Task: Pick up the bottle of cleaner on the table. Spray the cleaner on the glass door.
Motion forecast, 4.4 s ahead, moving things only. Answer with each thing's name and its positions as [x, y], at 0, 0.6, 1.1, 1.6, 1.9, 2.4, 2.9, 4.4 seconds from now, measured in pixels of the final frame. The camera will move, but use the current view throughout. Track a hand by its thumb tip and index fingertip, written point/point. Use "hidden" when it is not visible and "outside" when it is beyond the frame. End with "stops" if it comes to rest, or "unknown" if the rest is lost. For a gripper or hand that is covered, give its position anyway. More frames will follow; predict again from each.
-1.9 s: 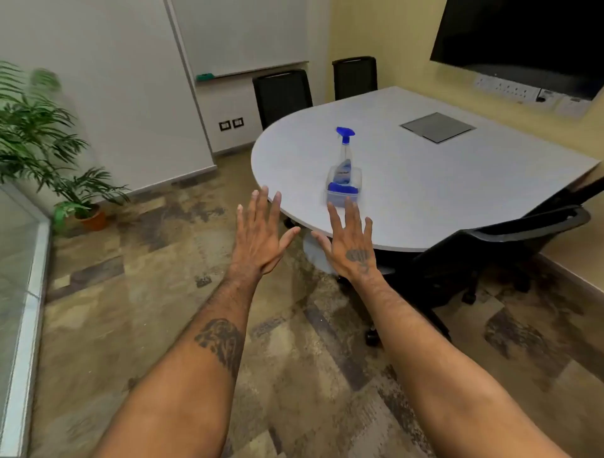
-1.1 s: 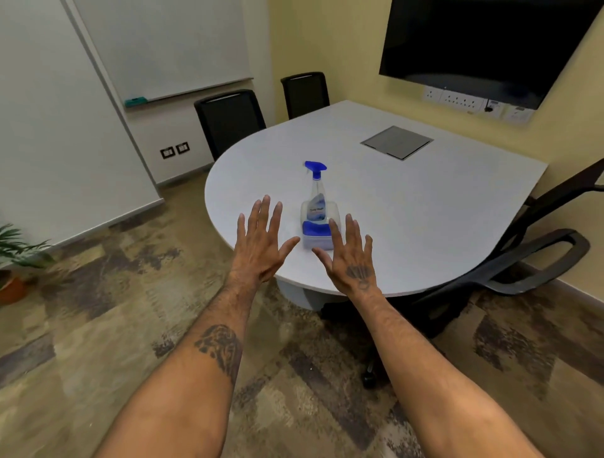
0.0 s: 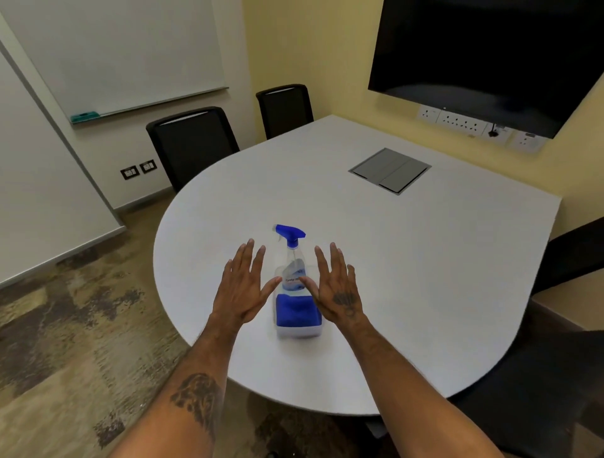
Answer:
clear spray bottle with blue trigger: [294, 263] [294, 263] [294, 264] [294, 250] [281, 230] [251, 228] [177, 275] hidden
left hand: [279, 276]/[261, 245] [284, 267]/[274, 247] [295, 271]/[288, 264] [298, 258]/[291, 249] [285, 241]/[279, 226] [256, 243]/[246, 225] [190, 291]/[172, 271] unknown
right hand: [303, 274]/[319, 250] [294, 257]/[310, 240] [288, 253]/[298, 247] [290, 238]/[298, 235] [273, 211]/[285, 207] [240, 200]/[251, 193] [154, 248]/[160, 238] unknown

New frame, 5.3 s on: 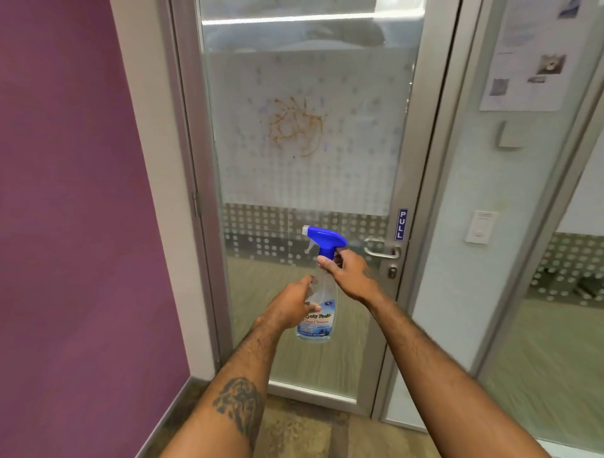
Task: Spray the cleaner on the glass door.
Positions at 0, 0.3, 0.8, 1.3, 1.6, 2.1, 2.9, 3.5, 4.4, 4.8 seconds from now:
clear spray bottle with blue trigger: [322, 290] [284, 257] [258, 224] [268, 193] [274, 187] [264, 163] [249, 147] [254, 153] [261, 156] [282, 159]
left hand: [319, 308]/[313, 278] [283, 273]/[281, 250] [257, 237]/[259, 219] [266, 204]/[270, 190] [270, 196]/[276, 184] [254, 157]/[254, 141] [244, 108]/[236, 88] stops
right hand: [318, 257]/[325, 266] [281, 226]/[288, 233] [253, 190]/[259, 198] [257, 159]/[265, 162] [261, 154]/[264, 149] [255, 120]/[261, 124] [247, 109]/[248, 117] [252, 115]/[253, 126] [264, 115]/[266, 127] [289, 115]/[292, 125]

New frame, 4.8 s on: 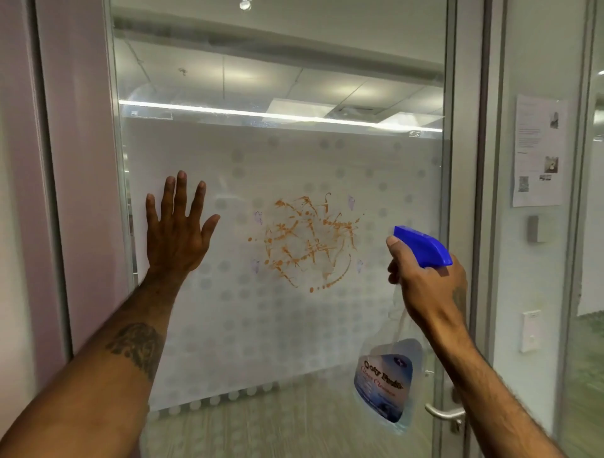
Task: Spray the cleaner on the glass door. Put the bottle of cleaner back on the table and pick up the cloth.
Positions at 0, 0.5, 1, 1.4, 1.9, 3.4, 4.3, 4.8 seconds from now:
clear spray bottle with blue trigger: [401, 334] [420, 377] [367, 392] [435, 430] outside hidden hidden hidden
left hand: [215, 217]/[196, 181] [216, 217]/[197, 181] [216, 218]/[197, 182] [230, 228]/[209, 202] [425, 336]/[415, 330] unknown
right hand: [396, 238]/[394, 256] [409, 277]/[410, 301] [335, 293]/[344, 324] [394, 316]/[394, 326] outside unknown

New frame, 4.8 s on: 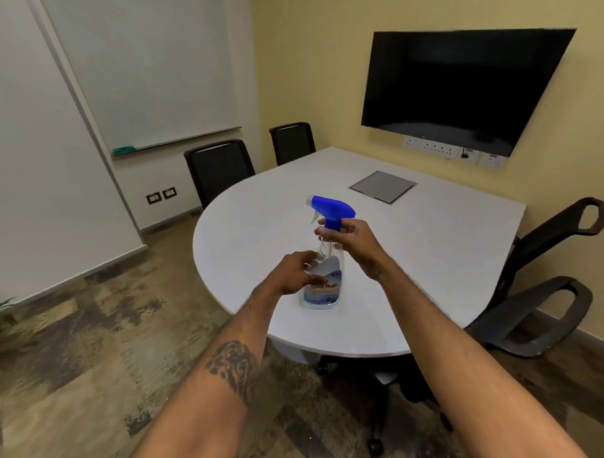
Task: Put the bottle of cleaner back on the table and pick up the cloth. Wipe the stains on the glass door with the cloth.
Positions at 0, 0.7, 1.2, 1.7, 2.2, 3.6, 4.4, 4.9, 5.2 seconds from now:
clear spray bottle with blue trigger: [327, 258] [356, 246] [362, 250] [358, 269] [357, 275] [353, 265] [353, 265] hidden hidden
folded blue cloth: [319, 284] [319, 284] [319, 284] [319, 283] [319, 287] [327, 238] [140, 317] hidden hidden
left hand: [326, 280]/[320, 259] [348, 251]/[347, 238] [338, 257]/[336, 244] [319, 286]/[315, 277] [321, 285]/[315, 278] [322, 228]/[316, 227] [103, 297]/[90, 305] unknown
right hand: [320, 230]/[320, 225] [349, 213]/[351, 210] [358, 220]/[362, 216] [354, 240]/[357, 234] [352, 247]/[356, 242] [332, 231]/[329, 232] [140, 287]/[135, 282] unknown

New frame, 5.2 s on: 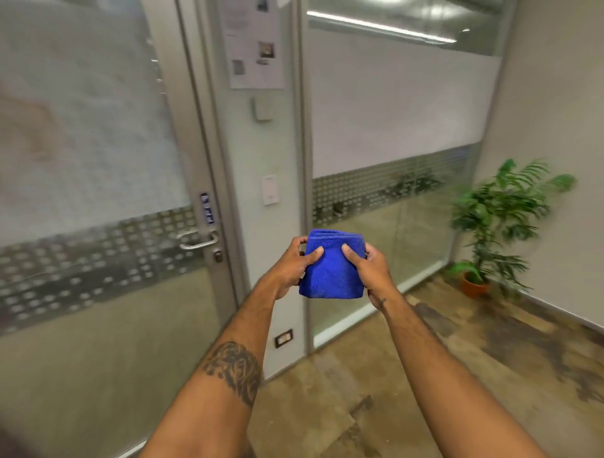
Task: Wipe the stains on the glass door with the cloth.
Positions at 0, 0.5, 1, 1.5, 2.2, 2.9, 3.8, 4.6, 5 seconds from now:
folded blue cloth: [333, 264] [205, 250] [103, 276] [51, 263] [36, 224] [11, 184] [23, 178] [75, 177] [85, 157]
left hand: [325, 247]/[316, 242] [188, 235]/[181, 232] [79, 257]/[71, 255] [19, 247]/[15, 244] [5, 210]/outside outside outside outside outside
right hand: [344, 247]/[343, 246] [210, 229]/[207, 224] [106, 266]/[100, 247] [49, 252]/[49, 240] [52, 214]/[36, 212] [12, 168]/[20, 160] outside/[19, 158] [36, 161]/[78, 158] [42, 145]/[85, 137]

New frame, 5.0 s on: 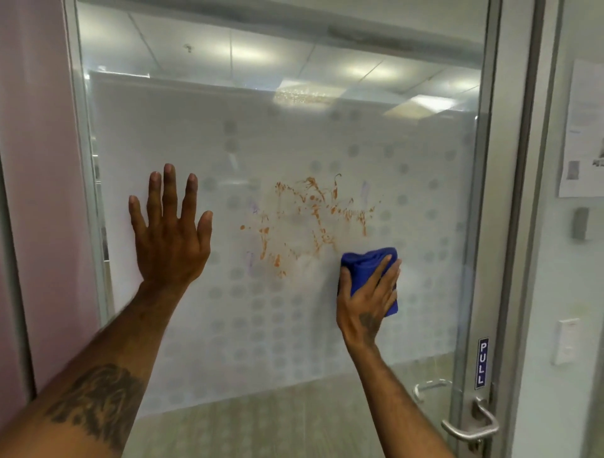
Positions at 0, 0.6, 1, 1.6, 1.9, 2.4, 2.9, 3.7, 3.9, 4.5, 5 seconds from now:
folded blue cloth: [369, 282] [395, 257] [394, 238] [390, 201] [363, 196] [322, 178] [281, 205] [264, 252] [289, 255] [292, 277] [329, 275]
right hand: [346, 269]/[390, 259] [387, 237]/[419, 234] [382, 228]/[411, 212] [384, 180]/[414, 173] [333, 197]/[373, 169] [293, 187]/[315, 152] [251, 227]/[256, 183] [235, 275]/[239, 231] [261, 272]/[269, 232] [264, 292]/[281, 254] [299, 285]/[325, 250]

